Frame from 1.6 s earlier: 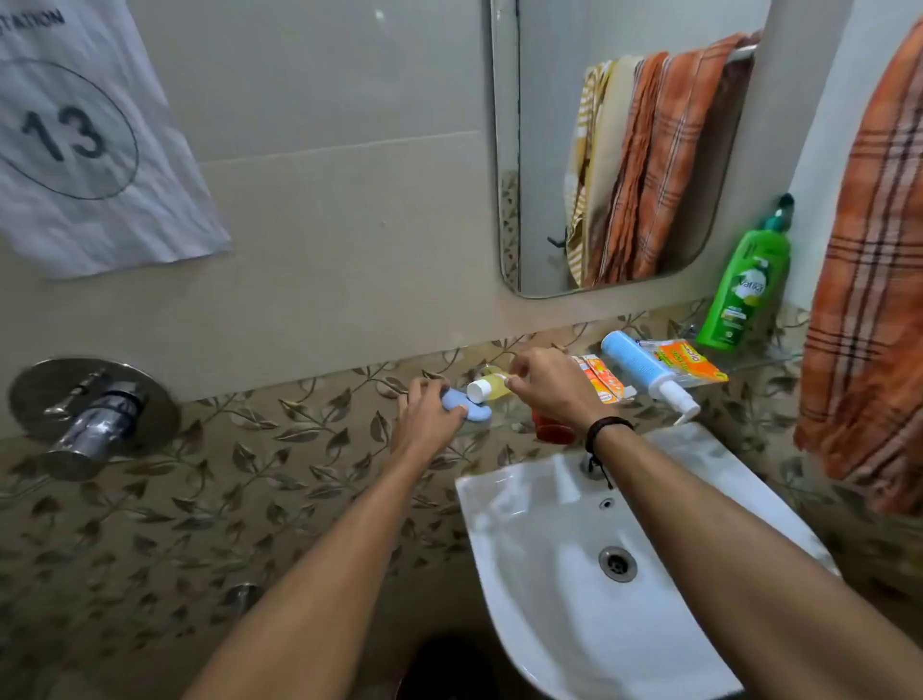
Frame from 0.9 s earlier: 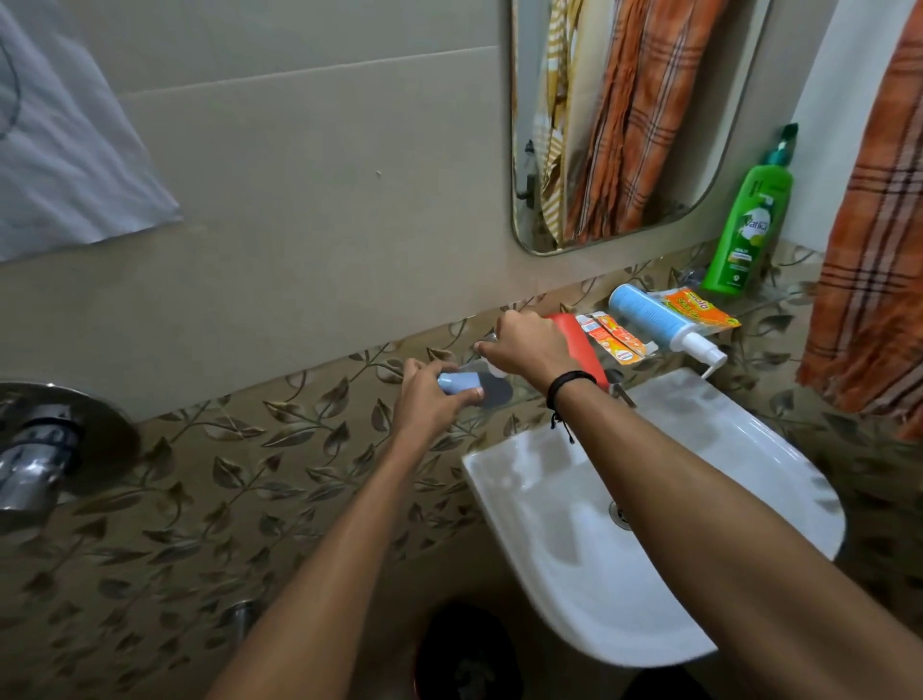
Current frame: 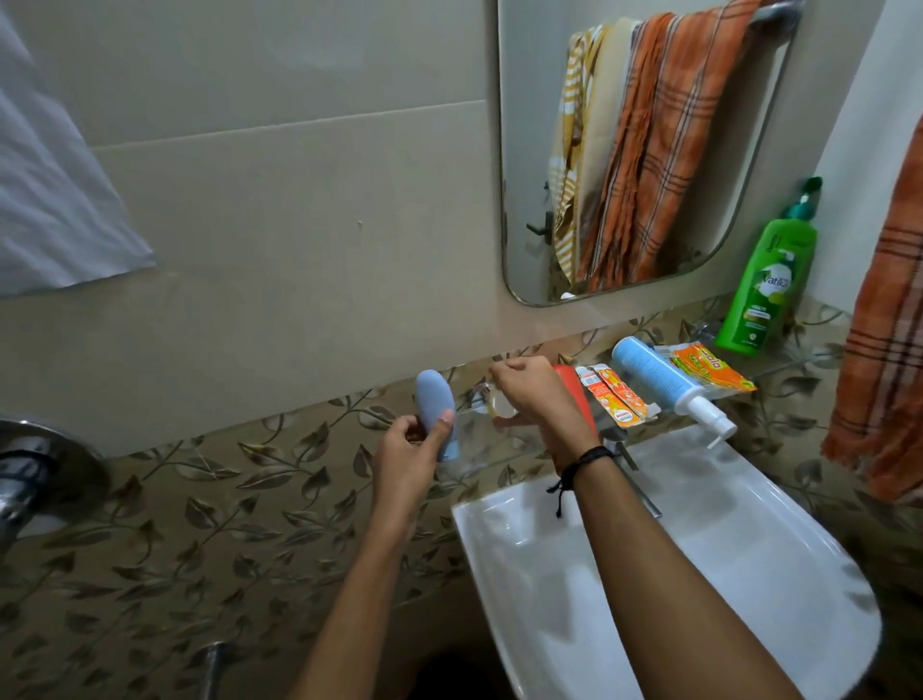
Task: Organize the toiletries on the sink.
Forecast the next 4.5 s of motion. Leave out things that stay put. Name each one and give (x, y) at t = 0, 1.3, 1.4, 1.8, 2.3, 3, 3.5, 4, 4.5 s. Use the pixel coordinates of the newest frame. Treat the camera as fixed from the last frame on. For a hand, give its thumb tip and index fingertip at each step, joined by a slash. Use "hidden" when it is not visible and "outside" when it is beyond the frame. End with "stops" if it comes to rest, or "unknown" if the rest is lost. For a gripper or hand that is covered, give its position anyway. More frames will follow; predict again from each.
red shampoo bottle: (575, 395) (575, 395) (575, 395) (575, 395) (575, 395) (575, 395) (553, 411) (561, 403) (624, 405)
left hand: (449, 414)/(441, 430) (466, 433)/(445, 391) (466, 429)/(446, 388) (465, 434)/(455, 393) (466, 433)/(456, 394) (468, 438)/(458, 401) (472, 429)/(443, 375) (514, 388)/(508, 343) (575, 449)/(587, 387)
right hand: (497, 375)/(485, 383) (502, 409)/(495, 375) (499, 405)/(498, 367) (489, 415)/(487, 355) (484, 401)/(507, 368) (498, 396)/(515, 363) (541, 398)/(568, 368) (549, 420)/(575, 390) (583, 402)/(598, 396)

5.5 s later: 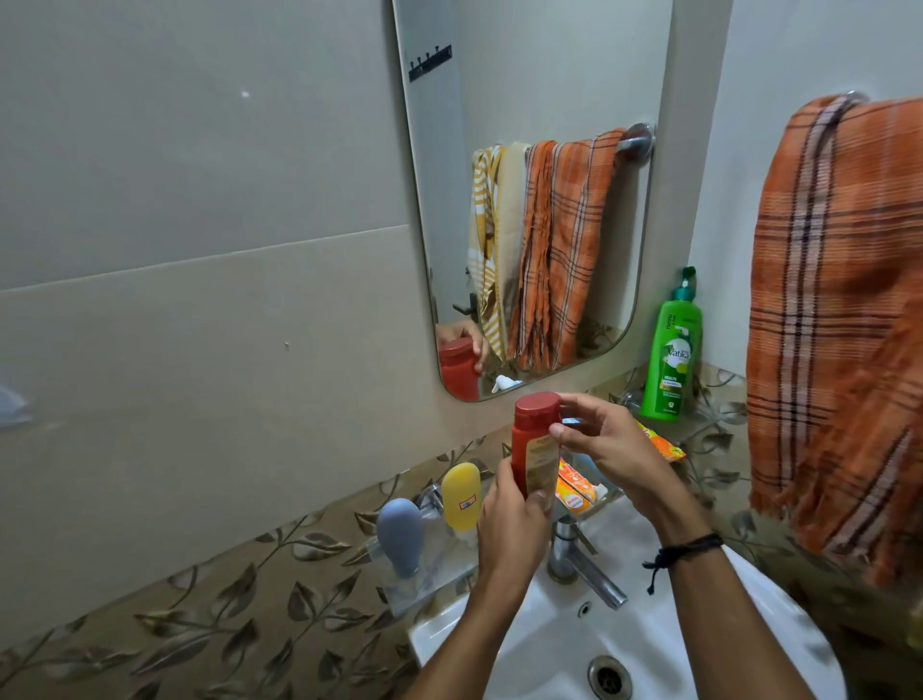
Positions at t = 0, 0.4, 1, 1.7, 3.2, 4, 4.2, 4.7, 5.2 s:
light blue pump bottle: (574, 426) (574, 426) (605, 455) (606, 435) (591, 412) stops
left hand: (536, 490)/(529, 460) (533, 483)/(523, 452) (531, 482)/(514, 446) (548, 526)/(514, 470) (592, 468)/(564, 423) (600, 454)/(567, 418) (602, 455)/(567, 418) (601, 454)/(571, 419) (604, 454)/(576, 420)
right hand: (552, 433)/(540, 402) (551, 444)/(539, 405) (623, 442)/(623, 419) (636, 446)/(634, 416) (593, 409)/(589, 353) (645, 410)/(640, 355) (680, 400)/(680, 370) (641, 383)/(702, 358) (651, 401)/(699, 366)

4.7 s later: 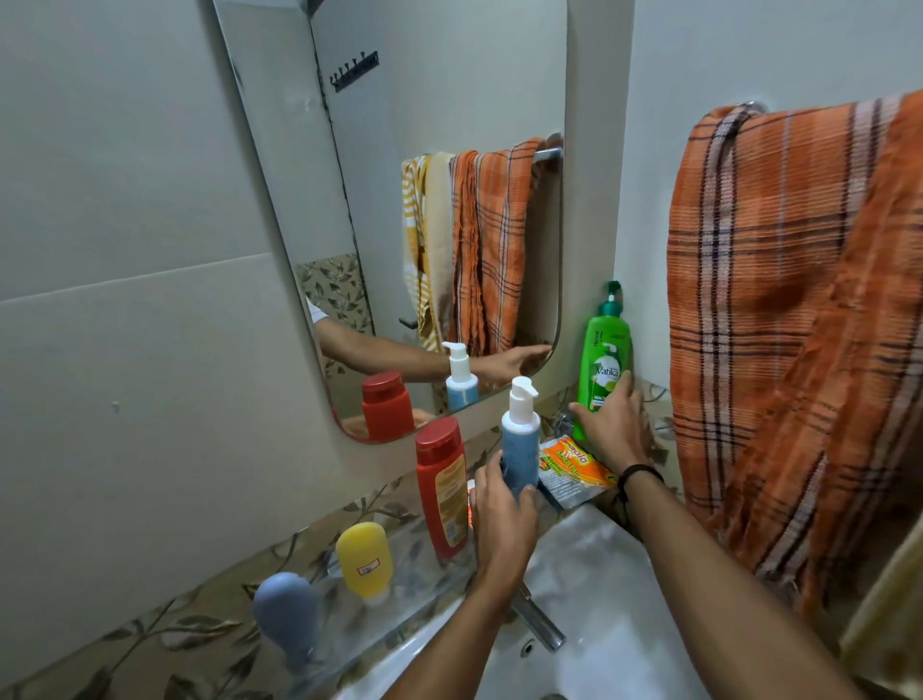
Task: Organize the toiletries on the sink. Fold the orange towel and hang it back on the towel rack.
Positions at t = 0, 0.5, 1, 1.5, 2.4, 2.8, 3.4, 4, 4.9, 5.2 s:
green pump bottle: (604, 369) (612, 375) (611, 377) (607, 389) stops
orange plaid towel: (793, 339) (793, 339) (793, 339) (793, 339) (793, 339) (797, 322) (794, 391) outside hidden hidden
left hand: (529, 487)/(498, 449) (531, 487)/(503, 450) (533, 491)/(493, 446) (545, 520)/(534, 482) (621, 568)/(630, 530) (636, 575)/(642, 540) (706, 489)/(700, 473) (852, 543)/outside unknown
right hand: (571, 405)/(631, 376) (582, 424)/(629, 384) (585, 436)/(642, 395) (645, 439)/(641, 426) (810, 316)/outside (863, 266)/(890, 281) (837, 371)/(823, 365) outside/(890, 691) unknown

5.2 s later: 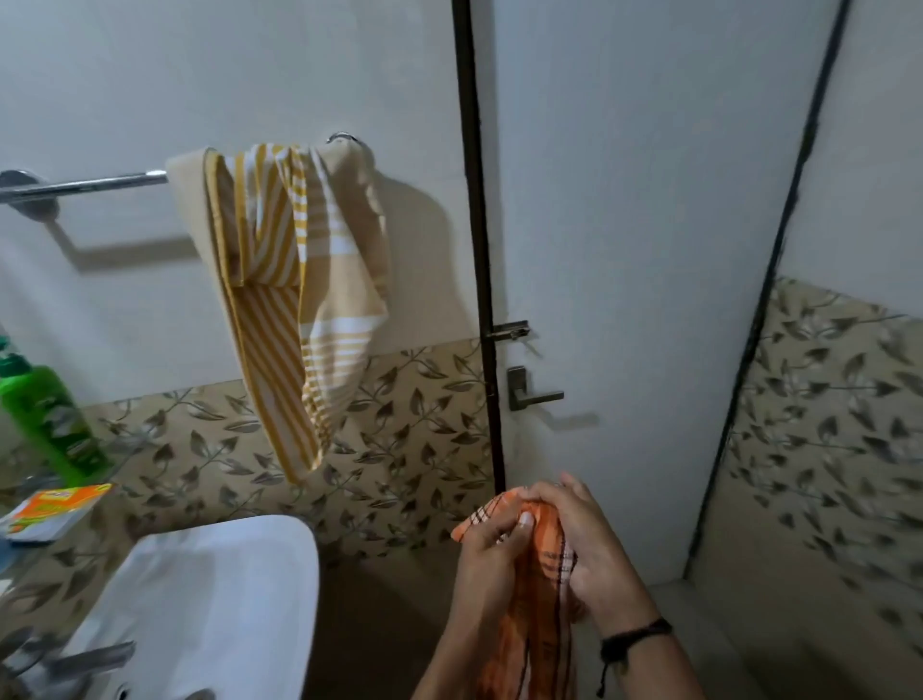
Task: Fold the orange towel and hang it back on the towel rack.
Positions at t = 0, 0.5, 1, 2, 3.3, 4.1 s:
orange plaid towel: (531, 592) (604, 576) (570, 577) (563, 612) (580, 579) (567, 626)
left hand: (528, 519)/(550, 507) (562, 526)/(583, 532) (560, 509)/(561, 501) (561, 540)/(537, 517) (604, 546)/(571, 491) (565, 520)/(562, 525)
right hand: (517, 491)/(551, 470) (606, 541)/(590, 496) (562, 574)/(568, 522) (585, 516)/(566, 530) (610, 474)/(581, 491) (559, 520)/(557, 509)

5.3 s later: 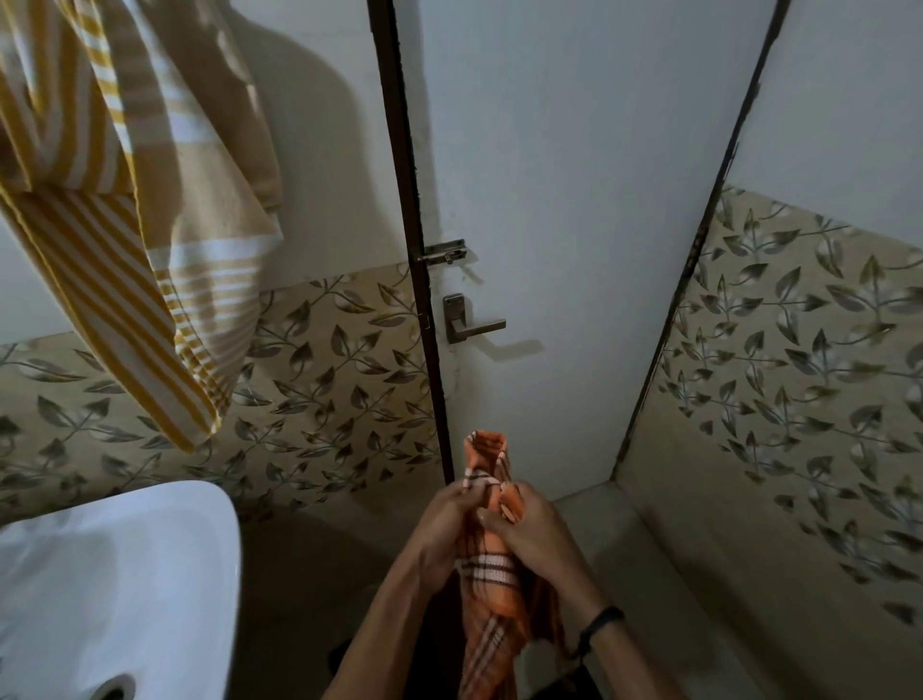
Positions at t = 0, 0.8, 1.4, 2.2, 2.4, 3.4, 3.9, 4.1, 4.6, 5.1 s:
orange plaid towel: (493, 570) (516, 557) (511, 578) (500, 600) (504, 595) (519, 589) (505, 606) (496, 590) (497, 590) (503, 578)
left hand: (485, 489)/(503, 492) (497, 494)/(503, 483) (520, 505)/(527, 485) (518, 516)/(518, 515) (507, 500)/(505, 504) (495, 515)/(493, 512) (477, 502)/(483, 489) (493, 502)/(491, 492) (479, 505)/(467, 490) (474, 481)/(473, 465)
right hand: (475, 514)/(491, 507) (542, 462)/(520, 461) (523, 522)/(514, 460) (500, 553)/(478, 456) (501, 527)/(484, 460) (491, 499)/(496, 497) (499, 552)/(497, 556) (493, 502)/(492, 506) (487, 495)/(492, 495) (491, 501)/(502, 488)

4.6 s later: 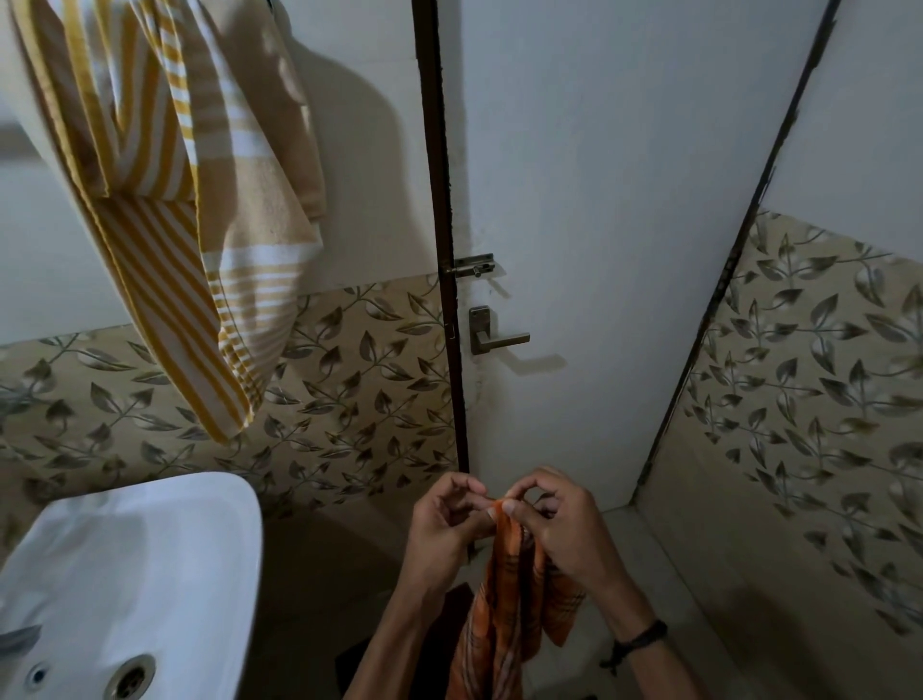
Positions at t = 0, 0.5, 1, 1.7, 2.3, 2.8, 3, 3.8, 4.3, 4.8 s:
orange plaid towel: (509, 599) (516, 587) (487, 523) (497, 529) (533, 552) (527, 525) (522, 526) (526, 560) (513, 566) (520, 571)
left hand: (496, 513)/(484, 498) (492, 489)/(492, 473) (427, 424)/(436, 421) (370, 454)/(392, 443) (390, 471)/(399, 457) (385, 461)/(397, 436) (402, 447)/(413, 420) (361, 455)/(386, 439) (488, 479)/(503, 457) (512, 470)/(500, 445)
right hand: (504, 504)/(508, 503) (507, 510)/(519, 498) (567, 557)/(576, 562) (590, 487)/(594, 490) (628, 489)/(628, 480) (639, 484)/(636, 477) (590, 476)/(596, 471) (657, 500)/(656, 463) (514, 460)/(522, 460) (522, 460)/(515, 440)

